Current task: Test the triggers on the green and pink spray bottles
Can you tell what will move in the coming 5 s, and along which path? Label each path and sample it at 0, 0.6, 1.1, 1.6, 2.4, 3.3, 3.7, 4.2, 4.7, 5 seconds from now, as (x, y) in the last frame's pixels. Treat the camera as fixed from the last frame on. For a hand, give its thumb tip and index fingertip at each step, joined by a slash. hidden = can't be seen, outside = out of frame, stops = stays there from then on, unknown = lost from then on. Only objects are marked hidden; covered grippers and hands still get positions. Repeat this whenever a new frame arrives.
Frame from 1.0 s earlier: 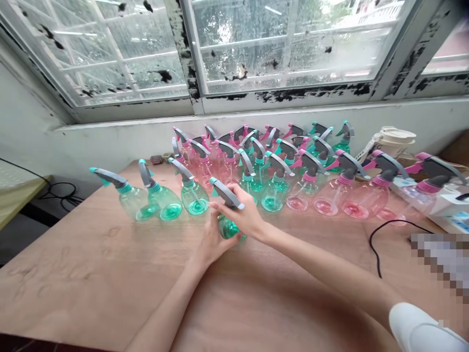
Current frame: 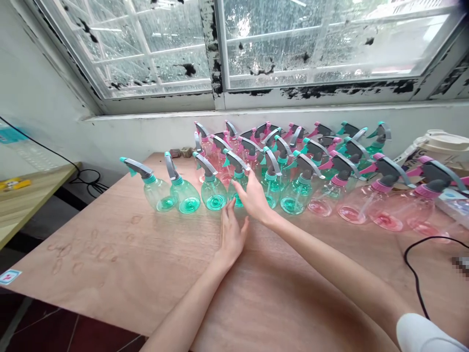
green spray bottle: (272, 184) (272, 184) (272, 184) (268, 189) (328, 250) (374, 226) (370, 229) (362, 231) stops
left hand: (244, 217)/(237, 199) (246, 217)/(234, 197) (246, 218)/(233, 201) (255, 222)/(254, 215) (326, 287)/(314, 233) (303, 226)/(300, 232) (298, 225)/(297, 228) (300, 233)/(304, 222) stops
right hand: (234, 181)/(242, 164) (233, 191)/(239, 173) (268, 190)/(271, 194) (260, 189)/(274, 182) (321, 251)/(316, 199) (352, 217)/(349, 206) (353, 217)/(344, 207) (351, 219)/(345, 208) (350, 220)/(341, 207) (353, 219)/(348, 217)

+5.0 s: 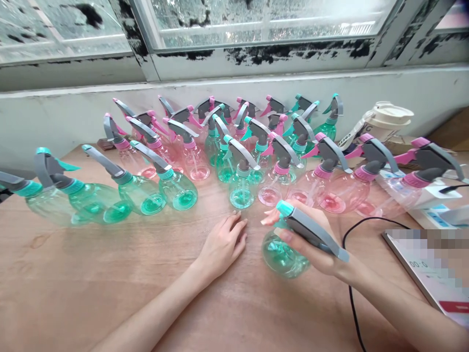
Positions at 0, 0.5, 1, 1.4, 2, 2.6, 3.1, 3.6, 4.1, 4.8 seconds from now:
green spray bottle: (287, 247) (285, 249) (287, 251) (288, 252) (288, 253) (289, 252) (289, 252) (289, 255) (289, 257) (255, 244)
left hand: (244, 235)/(250, 224) (244, 235)/(250, 224) (244, 234)/(249, 220) (244, 234)/(250, 220) (245, 234)/(250, 224) (246, 233)/(251, 222) (246, 233)/(252, 222) (246, 234)/(250, 223) (247, 236)/(251, 222) (209, 274)/(220, 254)
right hand: (276, 232)/(273, 228) (275, 235)/(263, 220) (277, 234)/(277, 237) (277, 238)/(270, 227) (278, 236)/(274, 229) (280, 233)/(275, 230) (277, 238)/(271, 223) (279, 237)/(278, 237) (280, 250)/(272, 225) (243, 266)/(255, 248)

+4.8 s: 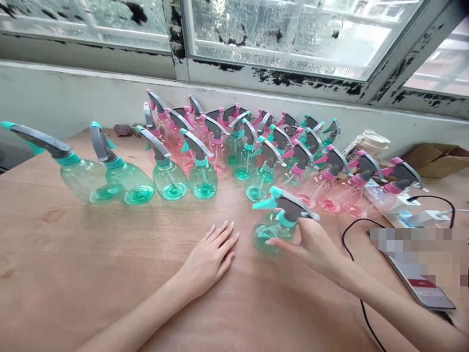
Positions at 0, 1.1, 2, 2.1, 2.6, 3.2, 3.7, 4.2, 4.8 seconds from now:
green spray bottle: (276, 227) (232, 173) stops
green spray bottle: (261, 180) (261, 180) (262, 175) (264, 177) (286, 221) (292, 217) (305, 210) (306, 210) (305, 214)
left hand: (231, 252)/(241, 236) (216, 260)/(226, 244) (229, 249)/(237, 240) (234, 247)/(242, 235) (285, 244)/(278, 206) (287, 243)/(285, 206) (261, 223)/(263, 207) stops
right hand: (271, 239)/(280, 227) (218, 178)/(242, 156) (254, 175)/(265, 165) (255, 176)/(266, 169) (287, 229)/(293, 213) (299, 202)/(287, 185) (299, 194)/(292, 188) (303, 193)/(294, 189) (303, 193)/(302, 204)

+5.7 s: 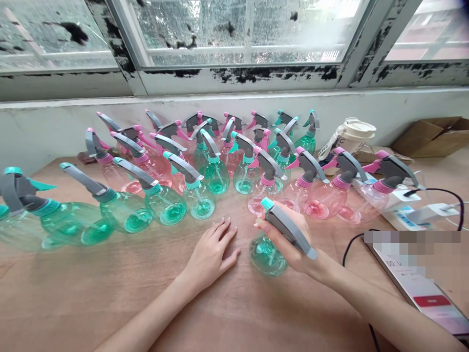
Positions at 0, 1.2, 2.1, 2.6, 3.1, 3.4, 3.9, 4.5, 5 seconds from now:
green spray bottle: (270, 245) (268, 245) (269, 252) (265, 248) (253, 235) (233, 207) (227, 194) stops
pink spray bottle: (262, 190) (262, 190) (262, 190) (262, 190) (262, 190) (262, 190) (262, 190) (260, 192) (255, 235)
left hand: (236, 249)/(237, 229) (237, 250)/(239, 230) (236, 248)/(237, 230) (236, 249)/(237, 232) (225, 259)/(228, 252) (230, 287)/(231, 285) (232, 283)/(234, 278) (230, 274)/(235, 267) (236, 270)/(228, 237)
right hand: (261, 223)/(271, 236) (260, 227)/(252, 213) (264, 231)/(263, 239) (251, 253)/(253, 216) (251, 245)/(263, 232) (223, 212)/(238, 202) (213, 199)/(234, 182) (254, 186)/(273, 178) (249, 234)/(261, 220)

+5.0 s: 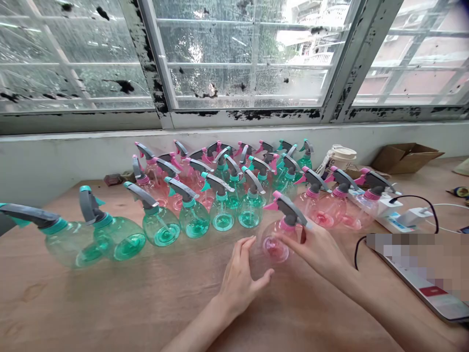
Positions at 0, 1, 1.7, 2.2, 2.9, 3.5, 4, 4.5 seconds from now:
pink spray bottle: (281, 237) (290, 243) (293, 240) stops
left hand: (267, 271)/(257, 240) (273, 287)/(264, 245) (271, 281)/(263, 246) (271, 280)/(262, 246) stops
right hand: (277, 233)/(284, 223) (284, 224)/(276, 216) (287, 226)/(278, 217) (286, 224)/(289, 230) (287, 222)/(286, 227) (288, 225)/(280, 223) (288, 223)/(289, 230) (288, 227)/(279, 215)

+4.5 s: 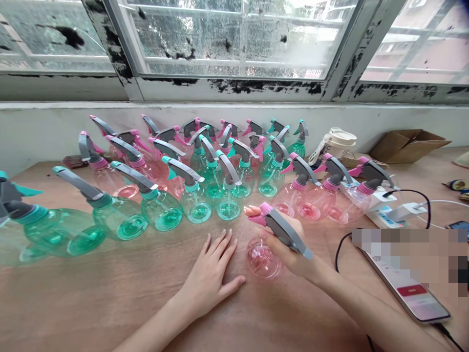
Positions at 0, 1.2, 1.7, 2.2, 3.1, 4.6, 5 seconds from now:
pink spray bottle: (265, 249) (269, 246) (263, 199) (260, 194) stops
pink spray bottle: (290, 195) (290, 195) (290, 195) (290, 195) hidden (248, 248) (250, 245)
left hand: (243, 278)/(239, 242) (245, 281)/(238, 244) (245, 281)/(239, 244) (243, 278)/(238, 243) (247, 283)/(240, 247) (223, 270)/(226, 247) (222, 269)/(226, 245)
right hand: (260, 232)/(251, 217) (261, 261)/(271, 233) (254, 207)/(272, 190) (286, 202)/(290, 202) unknown

